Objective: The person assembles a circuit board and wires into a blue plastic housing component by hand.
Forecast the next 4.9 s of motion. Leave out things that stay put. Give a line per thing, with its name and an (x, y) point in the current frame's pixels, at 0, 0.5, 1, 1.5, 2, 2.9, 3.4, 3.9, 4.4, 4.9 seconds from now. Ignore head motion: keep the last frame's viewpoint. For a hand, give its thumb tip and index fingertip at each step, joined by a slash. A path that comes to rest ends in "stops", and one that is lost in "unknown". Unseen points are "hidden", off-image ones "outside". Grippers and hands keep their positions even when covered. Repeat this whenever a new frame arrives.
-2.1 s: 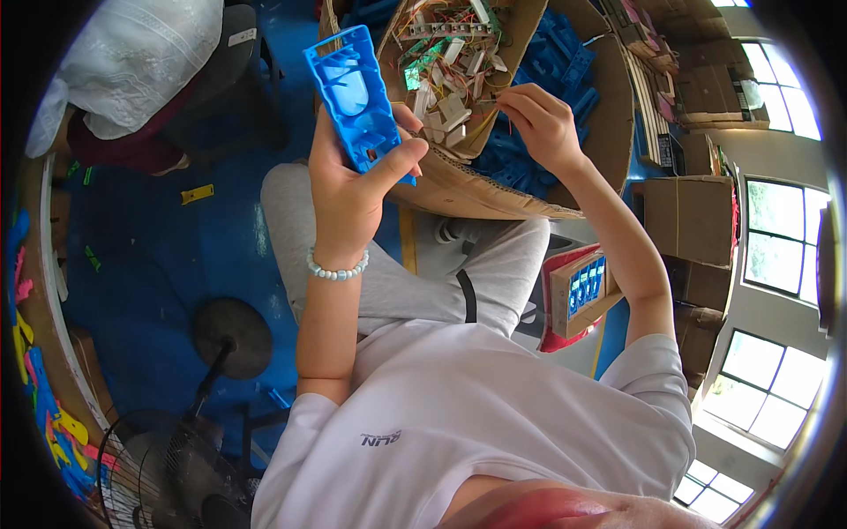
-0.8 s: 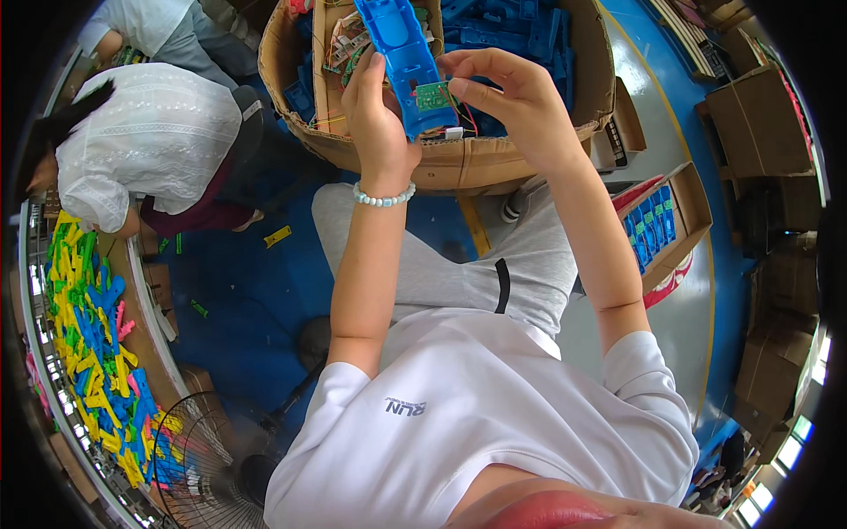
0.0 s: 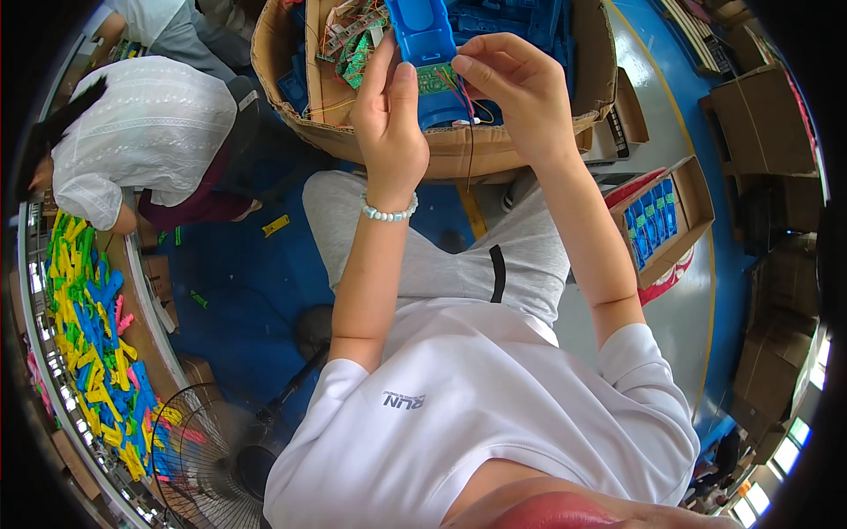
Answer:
blue plastic housing: (427, 50) (439, 57) (419, 33) (446, 74) (462, 108) (475, 144) (490, 151) (486, 135) (520, 159) (608, 206)
green circuit board with wires: (434, 79) (442, 81) (424, 43) (459, 105) (463, 150) (472, 180) (483, 198) (477, 178) (502, 204) (576, 223)
left hand: (409, 64)/(397, 27) (409, 58)/(404, 20) (388, 19)/outside (434, 77)/(430, 20) (446, 100)/(467, 71) (447, 128)/(482, 118) (470, 143)/(506, 120) (465, 150)/(449, 118) (483, 176)/(468, 143) (588, 201)/(588, 180)
right hand: (458, 59)/(458, 51) (475, 57)/(470, 48) (458, 158)/(439, 133) (538, 26)/(545, 10) (499, 35)/(498, 27) (491, 92)/(474, 58) (503, 74)/(495, 63) (487, 136)/(472, 117) (517, 164)/(529, 129) (612, 218)/(650, 189)

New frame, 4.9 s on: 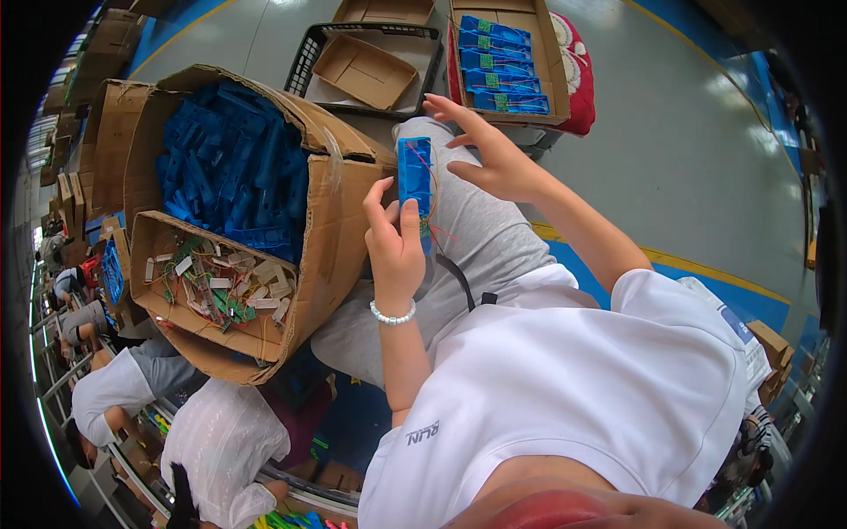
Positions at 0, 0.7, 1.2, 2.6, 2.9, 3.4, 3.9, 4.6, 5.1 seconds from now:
blue plastic housing: (416, 189) (491, 37) (500, 21) (487, 17) stops
green circuit board with wires: (422, 227) (471, 23) (490, 12) (464, 17) stops
green circuit board with wires: hidden hidden hidden hidden hidden hidden (231, 325) (248, 307) (264, 229)
left hand: (408, 200)/(390, 181) (397, 138)/(371, 112) (405, 188)/(388, 162) (378, 293)/(365, 272) (304, 325)/(290, 322) (313, 308)/(297, 309) (255, 357)/(236, 362) (246, 322)/(239, 317) (226, 221)/(218, 209)
right hand: (443, 168)/(426, 105) (527, 63)/(523, 35) (530, 21)/(515, 8) (541, 39)/(552, 22) (257, 80)/(241, 78) (288, 305)/(283, 309) (221, 317)/(220, 316) (249, 291)/(241, 288) (280, 217)/(268, 215)

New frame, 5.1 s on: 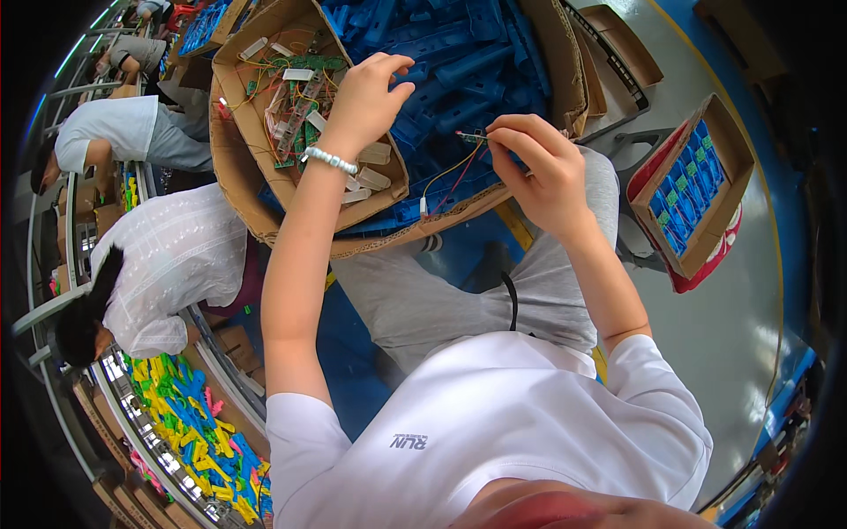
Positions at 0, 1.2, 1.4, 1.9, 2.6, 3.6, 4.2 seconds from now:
blue plastic housing: hidden (335, 98) (326, 193) (234, 225) (295, 200) (328, 193) (337, 208)
green circuit board with wires: (474, 138) (443, 140) (401, 168) (328, 240) (340, 244) (357, 230) (358, 241)
left hand: (408, 80)/(409, 62) (353, 176)/(326, 188) (324, 234)/(296, 244) (192, 276)/(158, 210) (285, 224)/(260, 193) (328, 230)/(298, 195) (315, 239)/(280, 190)
right hand: (497, 144)/(497, 134) (496, 123)/(478, 109) (432, 141)/(419, 127) (333, 235)/(330, 225) (351, 233)/(348, 217) (373, 217)/(375, 195) (375, 220)/(380, 189)

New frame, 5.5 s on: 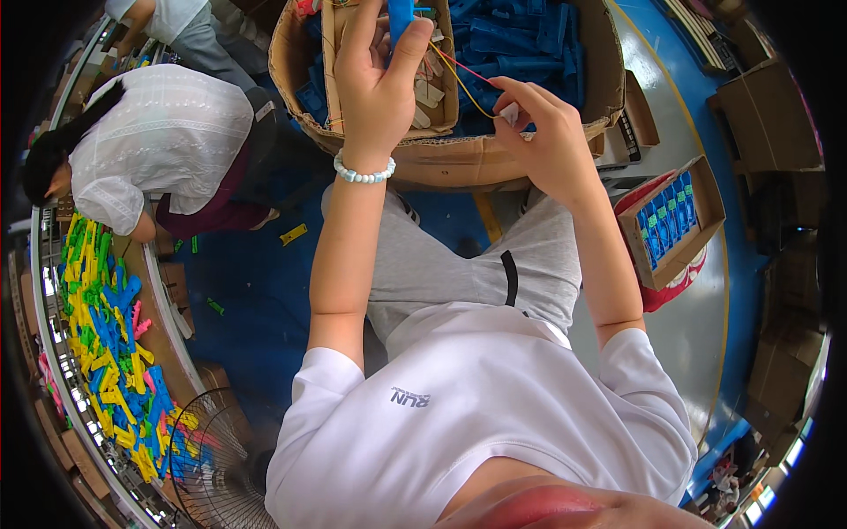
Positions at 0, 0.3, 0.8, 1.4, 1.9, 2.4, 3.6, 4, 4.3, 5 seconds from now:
blue plastic housing: (401, 16) (427, 56) (503, 124) (493, 150) (479, 152) (493, 164) (476, 151) (498, 170) (513, 184) (568, 219)
green circuit board with wires: (421, 19) (437, 87) (498, 167) (492, 190) (482, 190) (488, 202) (472, 194) (489, 205) (505, 219) (555, 230)
left hand: (422, 23)/outside (423, 52)/(423, 21) (486, 119)/(501, 90) (484, 141)/(500, 115) (470, 145)/(488, 121) (474, 152)/(506, 143) (459, 150)/(467, 150) (481, 183)/(461, 159) (492, 195)/(474, 168) (580, 204)/(573, 186)
right hand: (500, 121)/(492, 80) (541, 65)/(527, 38) (527, 68)/(554, 53) (518, 83)/(518, 74) (508, 94)/(504, 78) (515, 96)/(506, 88) (494, 139)/(477, 128) (497, 163)/(490, 142) (517, 174)/(525, 135) (612, 227)/(639, 194)

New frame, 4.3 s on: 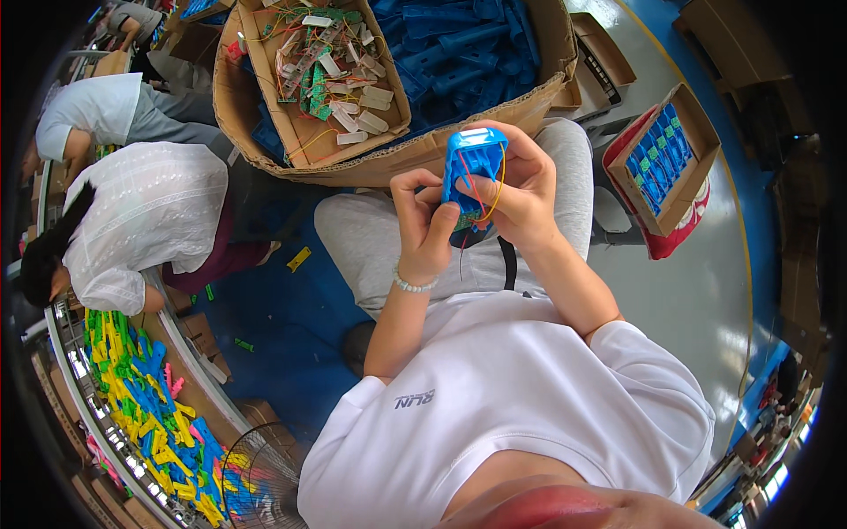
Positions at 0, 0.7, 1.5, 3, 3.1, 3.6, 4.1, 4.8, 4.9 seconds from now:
blue plastic housing: (472, 179) (527, 193) (675, 121) (685, 125) stops
green circuit board with wires: (468, 221) (534, 210) (677, 114) hidden hidden hidden hidden hidden hidden
blue plastic housing: hidden hidden hidden outside outside (249, 245) (263, 283) (224, 157) (232, 161)
green circuit board with wires: hidden hidden hidden hidden hidden hidden hidden (288, 126) (306, 124)
left hand: (452, 198)/(428, 174) (555, 177)/(546, 157) (518, 191)/(509, 168) (436, 149)/(430, 125) (427, 135)/(415, 110) (246, 236)/(245, 204) (265, 274)/(260, 254) (282, 143)/(246, 129) (297, 139)/(259, 125)
right hand: (465, 175)/(467, 127) (594, 194)/(617, 152) (693, 147)/(694, 133) outside outside (335, 184)/(312, 170) (293, 159)/(290, 157) (301, 106)/(286, 107) (319, 106)/(304, 105)

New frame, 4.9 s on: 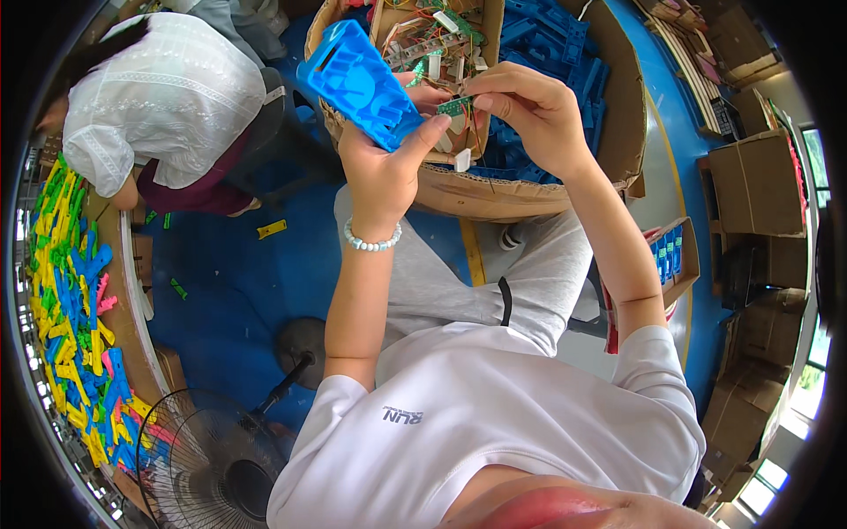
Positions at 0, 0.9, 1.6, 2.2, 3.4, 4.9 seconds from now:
blue plastic housing: (363, 87) (512, 85) (511, 93) (517, 107) (538, 113) (523, 133)
green circuit board with wires: (455, 106) (508, 126) (505, 129) (512, 140) (531, 146) (521, 167)
left hand: (448, 114)/(412, 75) (478, 84)/(505, 86) (486, 104)/(490, 76) (496, 115)/(500, 89) (519, 137)/(528, 91) (512, 158)/(512, 120)
right hand: (479, 100)/(465, 90) (528, 118)/(526, 107) (529, 125)/(521, 109) (533, 135)/(528, 123) (553, 142)/(549, 117) (543, 163)/(537, 140)

